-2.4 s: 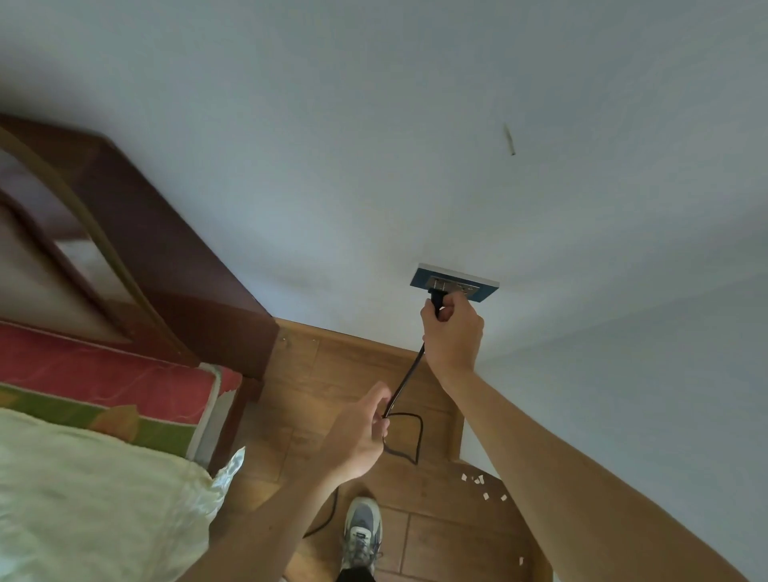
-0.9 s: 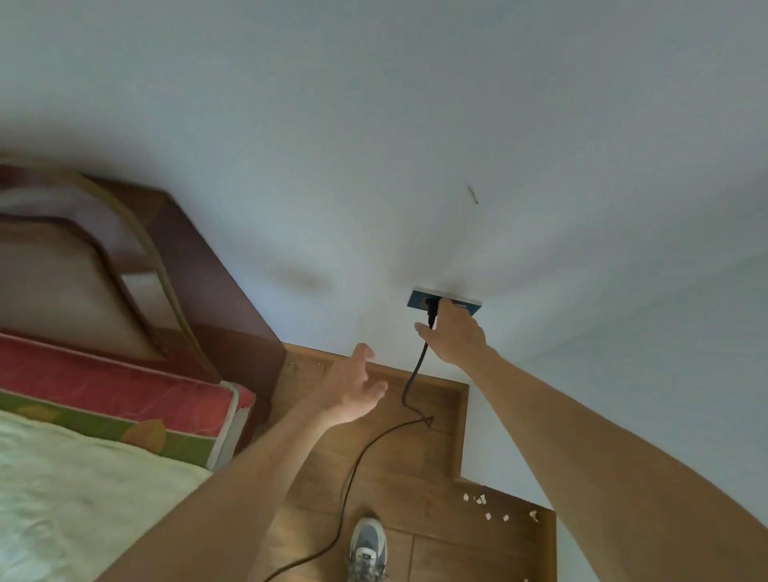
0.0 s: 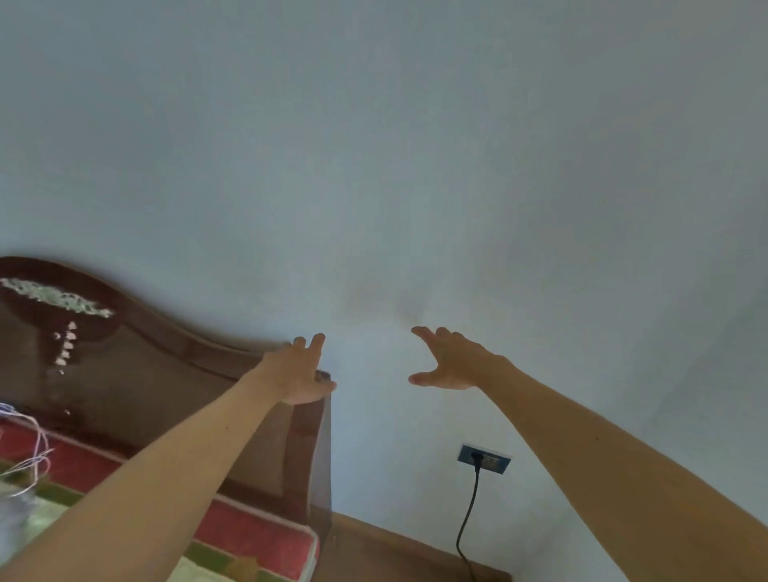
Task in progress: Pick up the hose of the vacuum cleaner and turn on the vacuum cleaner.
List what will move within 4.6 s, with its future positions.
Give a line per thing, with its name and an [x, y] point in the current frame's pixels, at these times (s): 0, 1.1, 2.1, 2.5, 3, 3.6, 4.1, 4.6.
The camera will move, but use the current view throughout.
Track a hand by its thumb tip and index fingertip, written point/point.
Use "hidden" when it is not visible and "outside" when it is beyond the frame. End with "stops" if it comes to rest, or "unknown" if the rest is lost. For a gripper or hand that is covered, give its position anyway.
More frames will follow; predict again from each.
left hand: [334, 379]/[321, 333] outside unknown
right hand: [410, 377]/[416, 325] outside unknown

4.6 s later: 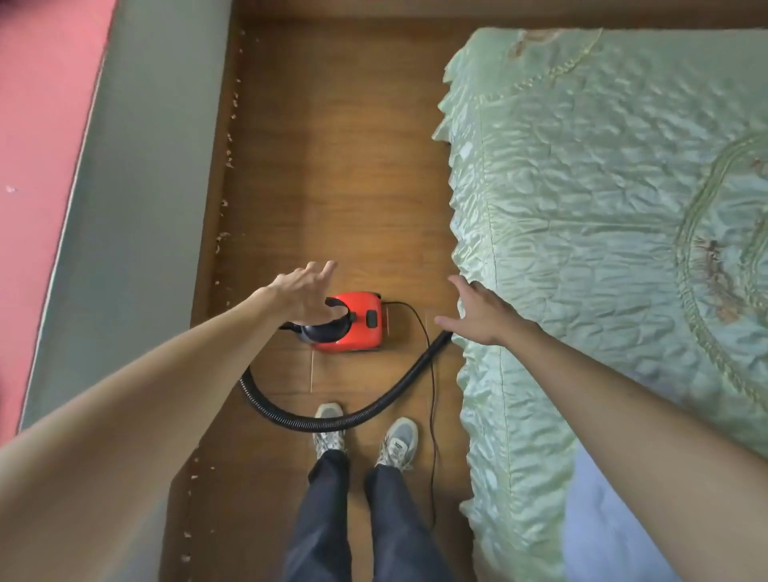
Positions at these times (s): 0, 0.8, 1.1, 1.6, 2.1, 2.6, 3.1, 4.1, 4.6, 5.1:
black ribbed vacuum hose: [300, 424] [300, 424] [300, 424] [344, 430] [340, 433] [247, 453] [249, 452] [261, 441] [266, 447] [257, 478]
left hand: [347, 309]/[335, 266] [336, 397]/[327, 376] [349, 409]/[342, 389] [373, 418]/[369, 400] [360, 423]/[366, 405] [326, 446]/[341, 425] [323, 451]/[333, 425] [308, 417]/[280, 400] [288, 433]/[244, 439] [275, 465]/[241, 474]
right hand: [435, 319]/[452, 276] [394, 386]/[405, 362] [387, 398]/[400, 377] [403, 375]/[417, 379] [398, 375]/[415, 374] [371, 394]/[386, 388] [353, 387]/[374, 375] [251, 382]/[235, 347] [221, 439]/[190, 422] [220, 475]/[182, 467]

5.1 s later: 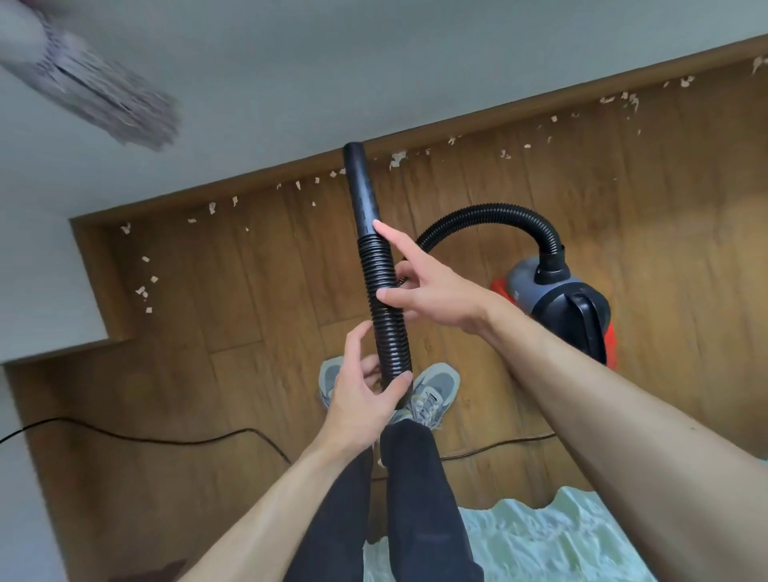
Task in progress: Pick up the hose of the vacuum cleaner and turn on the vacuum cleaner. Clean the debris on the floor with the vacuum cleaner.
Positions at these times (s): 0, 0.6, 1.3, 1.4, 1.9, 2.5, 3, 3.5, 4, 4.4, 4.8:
black ribbed vacuum hose: [395, 366] [299, 347] [398, 375] [429, 381] [516, 395] [512, 381] [499, 377] [437, 361] [356, 384] [258, 409] [181, 404]
left hand: [410, 374]/[383, 320] [330, 348]/[288, 288] [405, 356]/[389, 306] [426, 354]/[410, 304] [492, 370]/[480, 327] [489, 362]/[478, 323] [478, 362]/[467, 320] [446, 368]/[431, 324] [375, 380]/[344, 341] [262, 389]/[204, 363] [167, 388]/[104, 371]
right hand: [379, 293]/[371, 221] [278, 273]/[274, 226] [373, 278]/[383, 251] [431, 289]/[440, 280] [589, 355]/[588, 375] [612, 327]/[583, 352] [588, 351]/[568, 371] [413, 306]/[405, 260] [321, 338]/[293, 277] [185, 359]/[125, 308] [64, 368]/outside

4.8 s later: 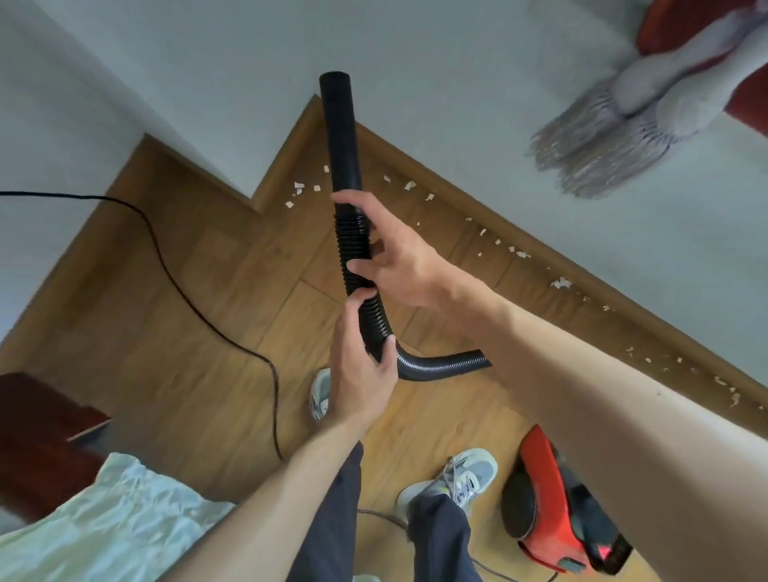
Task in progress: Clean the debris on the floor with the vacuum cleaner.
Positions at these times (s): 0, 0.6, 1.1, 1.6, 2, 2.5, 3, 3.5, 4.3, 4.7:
black ribbed vacuum hose: [408, 366] [376, 302] [357, 302] [370, 277] [387, 260] [371, 243] [373, 264] [350, 289] [332, 295] [324, 291]
left hand: [392, 337]/[374, 287] [352, 265]/[321, 227] [331, 262]/[305, 200] [340, 242]/[310, 184] [361, 208]/[323, 176] [349, 214]/[326, 182] [362, 223]/[344, 189] [345, 257]/[332, 226] [324, 270]/[306, 239] [313, 260]/[298, 231]
right hand: [359, 262]/[340, 198] [288, 185]/[246, 108] [265, 180]/[231, 119] [287, 168]/[259, 120] [300, 179]/[278, 142] [311, 186]/[291, 156] [325, 192]/[307, 174] [319, 233]/[306, 214] [293, 246]/[285, 230] [286, 239]/[281, 222]

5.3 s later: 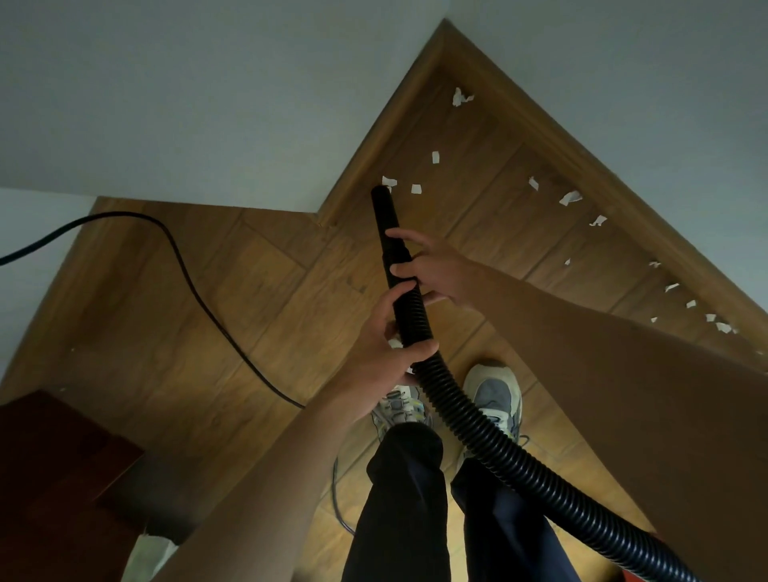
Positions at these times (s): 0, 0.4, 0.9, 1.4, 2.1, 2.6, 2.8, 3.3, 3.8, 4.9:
black ribbed vacuum hose: [451, 403] [461, 412] [470, 398] [492, 381] [501, 362] [508, 354] [510, 354] [496, 377] [514, 406] [547, 440]
left hand: [440, 344]/[420, 280] [455, 354]/[438, 288] [466, 339]/[452, 273] [485, 313]/[471, 249] [487, 283]/[476, 223] [490, 268]/[480, 211] [488, 264]/[479, 205] [491, 299]/[489, 240] [530, 347]/[533, 284] [578, 381]/[582, 324]
right hand: [392, 270]/[384, 233] [411, 275]/[405, 238] [428, 260]/[425, 223] [447, 233]/[445, 196] [452, 205]/[446, 166] [458, 194]/[449, 153] [459, 189]/[449, 149] [466, 219]/[462, 181] [506, 261]/[506, 228] [558, 290]/[560, 259]

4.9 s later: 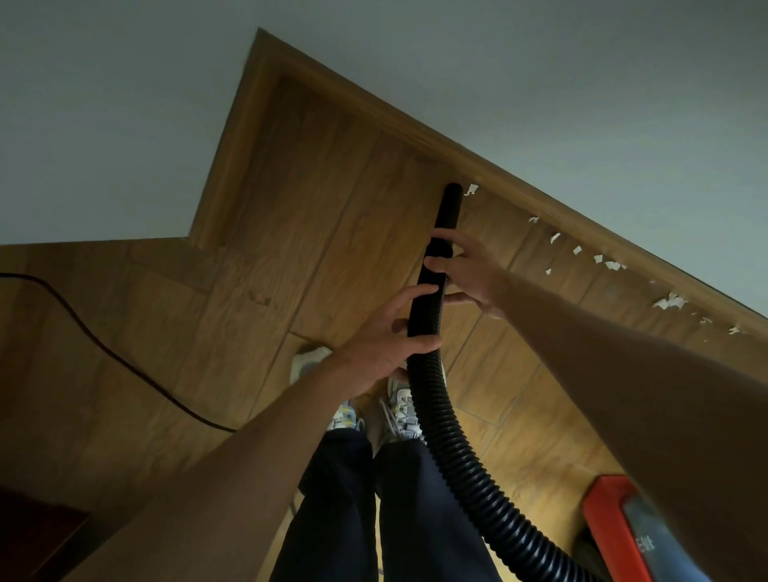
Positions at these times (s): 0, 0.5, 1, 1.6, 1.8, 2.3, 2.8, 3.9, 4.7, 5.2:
black ribbed vacuum hose: [433, 408] [445, 416] [422, 446] [412, 457] [417, 459] [450, 483] [490, 493] [514, 461] [510, 478] [521, 504]
left hand: [442, 344]/[441, 290] [464, 358]/[467, 303] [445, 392]/[451, 336] [431, 397]/[433, 341] [436, 398]/[437, 340] [487, 429]/[498, 372] [535, 440]/[543, 382] [550, 397]/[543, 344] [547, 413]/[541, 360] [570, 445]/[572, 394]
right hand: [425, 263]/[426, 233] [452, 273]/[454, 245] [439, 306]/[442, 279] [418, 308]/[422, 278] [422, 306]/[425, 276] [477, 335]/[480, 305] [525, 342]/[529, 318] [532, 308]/[531, 281] [531, 330]/[529, 300] [556, 358]/[558, 328]

